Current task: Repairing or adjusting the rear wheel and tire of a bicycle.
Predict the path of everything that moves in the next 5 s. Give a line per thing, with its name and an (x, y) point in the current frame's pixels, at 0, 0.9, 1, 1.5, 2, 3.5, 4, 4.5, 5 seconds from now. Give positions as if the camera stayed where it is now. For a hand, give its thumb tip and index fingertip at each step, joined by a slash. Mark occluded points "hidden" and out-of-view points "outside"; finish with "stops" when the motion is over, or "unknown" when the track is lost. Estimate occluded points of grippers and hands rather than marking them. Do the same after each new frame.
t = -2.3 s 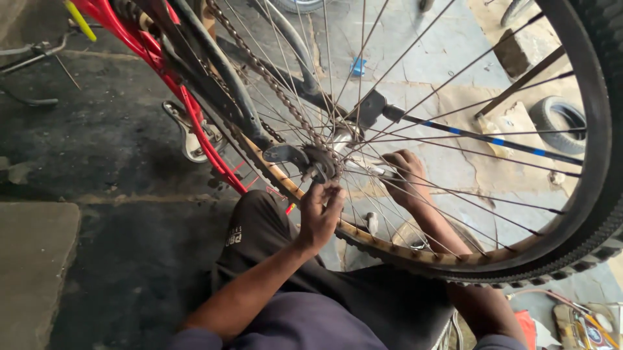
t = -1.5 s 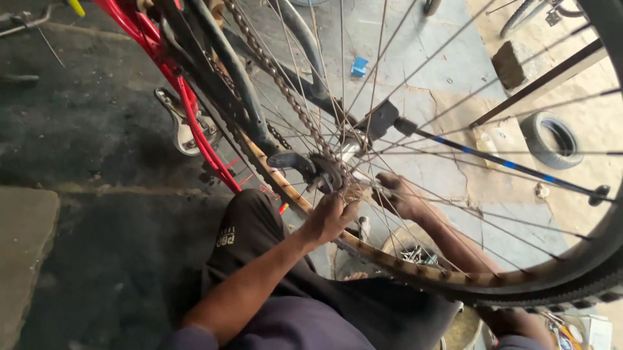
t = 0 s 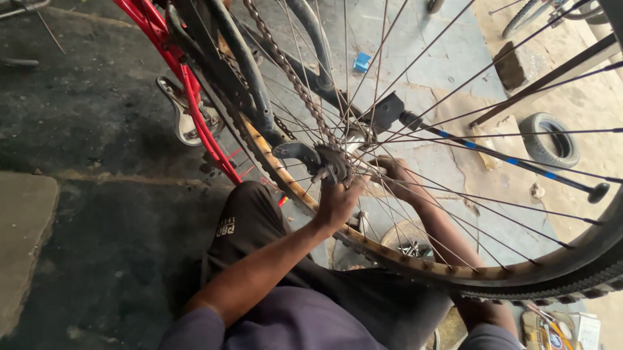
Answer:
silver locking pliers: (372, 168) (371, 175) (371, 174) (374, 186) (382, 186) (377, 163) (374, 172) (381, 190) (383, 179)
spoked bicycle rear wheel with black tire: (352, 148) (351, 145) (351, 146) (360, 158) (356, 144) (347, 142) (344, 145) (351, 153) (345, 132)
left hand: (365, 180)/(355, 189) (359, 179)/(363, 176) (360, 179)/(357, 187) (356, 195)/(358, 195) (374, 199)/(369, 200) (356, 192)/(349, 183) (355, 196)/(350, 189) (352, 208)/(354, 192) (364, 198)/(356, 177)
right hand: (370, 176)/(370, 163) (366, 186)/(366, 183) (365, 185)/(365, 178) (379, 195)/(377, 188) (384, 200)/(377, 198) (383, 170)/(385, 149) (377, 176)/(383, 165) (379, 187)/(377, 175) (378, 196)/(377, 185)

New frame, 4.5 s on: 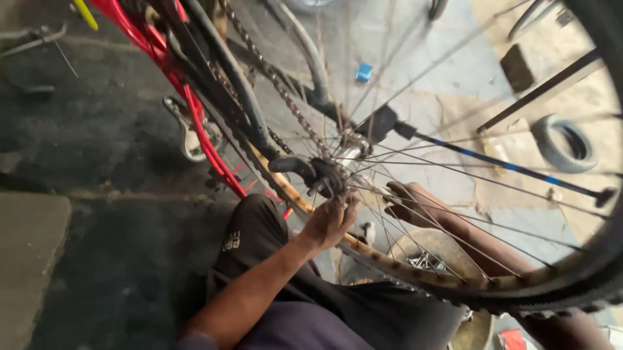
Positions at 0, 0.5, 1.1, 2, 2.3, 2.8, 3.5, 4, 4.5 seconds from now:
silver locking pliers: (380, 192) (382, 181) (372, 171) (371, 166) (372, 170) (377, 173) (373, 177) (379, 195) (378, 207)
spoked bicycle rear wheel with black tire: (348, 157) (340, 137) (338, 143) (343, 142) (345, 143) (348, 144) (345, 146) (354, 156) (348, 164)
left hand: (351, 212)/(352, 196) (361, 202)/(353, 181) (331, 181)/(353, 165) (354, 172)/(365, 163) (361, 174)/(367, 168) (362, 171)/(367, 162) (362, 174)/(373, 164) (357, 193)/(360, 186) (365, 209)/(363, 190)
right hand: (378, 190)/(376, 178) (378, 199)/(377, 188) (374, 183)/(370, 170) (367, 177)/(368, 168) (370, 182)/(367, 169) (380, 184)/(380, 180) (374, 193)/(373, 176) (379, 211)/(376, 201) (388, 224)/(386, 216)

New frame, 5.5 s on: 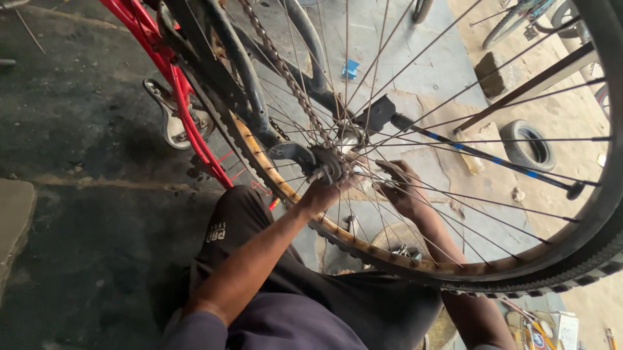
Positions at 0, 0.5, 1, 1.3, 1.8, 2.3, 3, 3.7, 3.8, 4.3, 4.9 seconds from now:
silver locking pliers: (378, 174) (376, 180) (388, 192) (383, 194) (397, 184) (448, 187) (453, 184) (379, 177) (378, 179) (382, 171) (382, 172)
spoked bicycle rear wheel with black tire: (347, 145) (347, 151) (358, 157) (353, 148) (350, 137) (343, 128) (337, 133) (344, 140) stops
left hand: (360, 179)/(363, 163) (361, 184)/(360, 172) (366, 193)/(366, 178) (357, 184)/(358, 174) (324, 183)/(303, 154) (340, 193)/(320, 157) (369, 208)/(342, 174) (367, 192)/(365, 183) (367, 189)/(361, 192) (367, 174)/(365, 175) (359, 172)/(363, 173)
right hand: (376, 187)/(378, 164) (376, 186)/(379, 177) (380, 194)/(379, 180) (381, 205)/(377, 186) (396, 209)/(390, 208) (451, 184)/(440, 182) (441, 190)/(443, 180) (396, 186)/(386, 161) (398, 183)/(386, 161) (395, 179)/(391, 157) (387, 180)/(390, 162)

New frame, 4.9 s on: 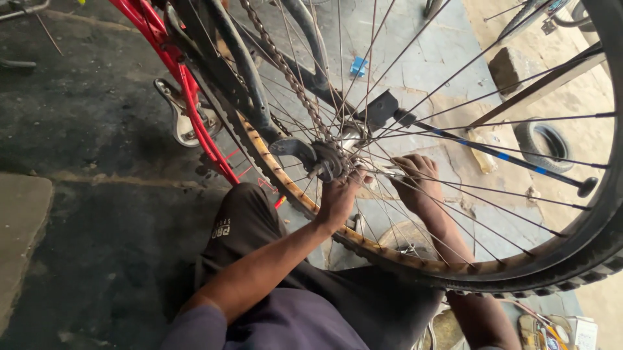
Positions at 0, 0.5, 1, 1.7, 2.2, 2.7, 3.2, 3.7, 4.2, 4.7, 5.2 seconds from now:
silver locking pliers: (386, 170) (388, 178) (388, 171) (376, 160) (374, 155) (376, 160) (378, 172) (377, 184) (416, 170) (421, 167) (389, 165)
spoked bicycle rear wheel with black tire: (348, 142) (352, 147) (350, 135) (351, 136) (351, 143) (355, 150) (354, 152) (358, 128) (348, 128) (341, 130) (339, 133)
left hand: (361, 171)/(366, 171) (363, 178)/(364, 177) (368, 166)/(375, 172) (363, 166)/(371, 166) (352, 170)/(349, 160) (345, 169)/(344, 173) (345, 170)/(341, 181) (349, 185)/(341, 164) (326, 171)/(306, 148) (340, 195)/(316, 154) (355, 215)/(327, 168)
right hand: (390, 179)/(393, 160) (399, 183)/(396, 173) (400, 182)/(399, 166) (388, 175)/(384, 158) (377, 163)/(380, 152) (381, 164)/(384, 154) (380, 187)/(382, 172) (380, 194)/(372, 184) (418, 177)/(415, 172) (421, 170)/(417, 171) (387, 186)/(386, 169)

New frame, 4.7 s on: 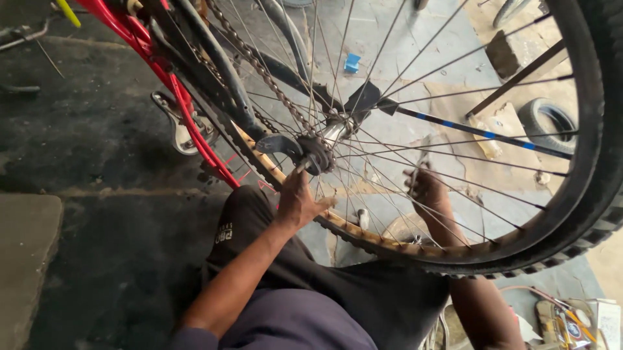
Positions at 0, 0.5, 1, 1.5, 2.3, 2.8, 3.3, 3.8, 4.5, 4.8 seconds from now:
silver locking pliers: (421, 165) (386, 165) (366, 173) (366, 173) (366, 175) (362, 176) (372, 183) (373, 183) (372, 178) (364, 175)
spoked bicycle rear wheel with black tire: (332, 133) (330, 136) (327, 137) (326, 139) (328, 143) (330, 145) (337, 147) (325, 138) (329, 150) (333, 146)
left hand: (335, 198)/(308, 159) (351, 218)/(320, 172) (362, 224)/(328, 178) (362, 224)/(328, 180) (365, 226)/(332, 184) (369, 228)/(338, 192) (379, 233)/(353, 189) (366, 218)/(346, 180) (348, 189)/(343, 163) (353, 180)/(356, 178)
right hand: (420, 169)/(416, 169) (384, 186)/(383, 170) (374, 186)/(370, 161) (376, 185)/(369, 161) (371, 185)/(370, 168) (362, 183)/(364, 176) (361, 191)/(362, 191) (370, 197)/(370, 190) (381, 194)/(379, 176) (373, 190)/(366, 174)

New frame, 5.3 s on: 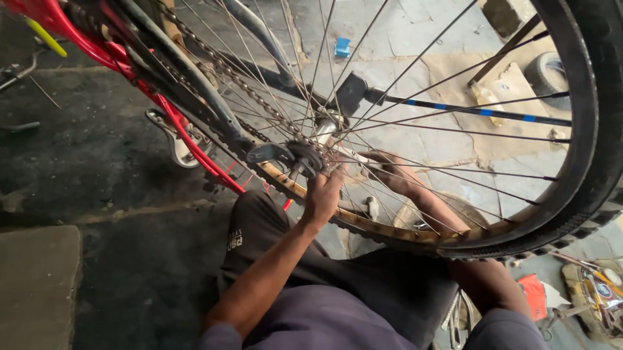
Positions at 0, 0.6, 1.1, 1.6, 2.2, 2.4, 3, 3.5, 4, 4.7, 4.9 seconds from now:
silver locking pliers: (358, 158) (356, 161) (376, 169) (373, 160) (422, 144) (441, 153) (420, 140) (377, 169) stops
spoked bicycle rear wheel with black tire: (322, 134) (321, 134) (345, 141) (331, 125) (321, 127) (318, 127) (323, 132) (321, 132) (321, 131) (324, 130) (327, 130)
left hand: (345, 166)/(340, 183) (349, 186)/(343, 172) (348, 191)/(339, 173) (330, 192)/(312, 166) (315, 169)/(302, 156) (325, 183)/(303, 158) (364, 213)/(321, 170) (375, 215)/(346, 181) (377, 216)/(349, 179) (379, 215)/(355, 193) (378, 226)/(355, 187)
right hand: (366, 172)/(360, 156) (354, 168)/(356, 158) (383, 177)/(378, 163) (384, 168)/(375, 170) (420, 152)/(414, 157) (444, 148)/(436, 153) (425, 157)/(421, 143) (388, 183)/(382, 157) (381, 180)/(376, 155) (379, 179)/(376, 155) (372, 183)/(375, 168)

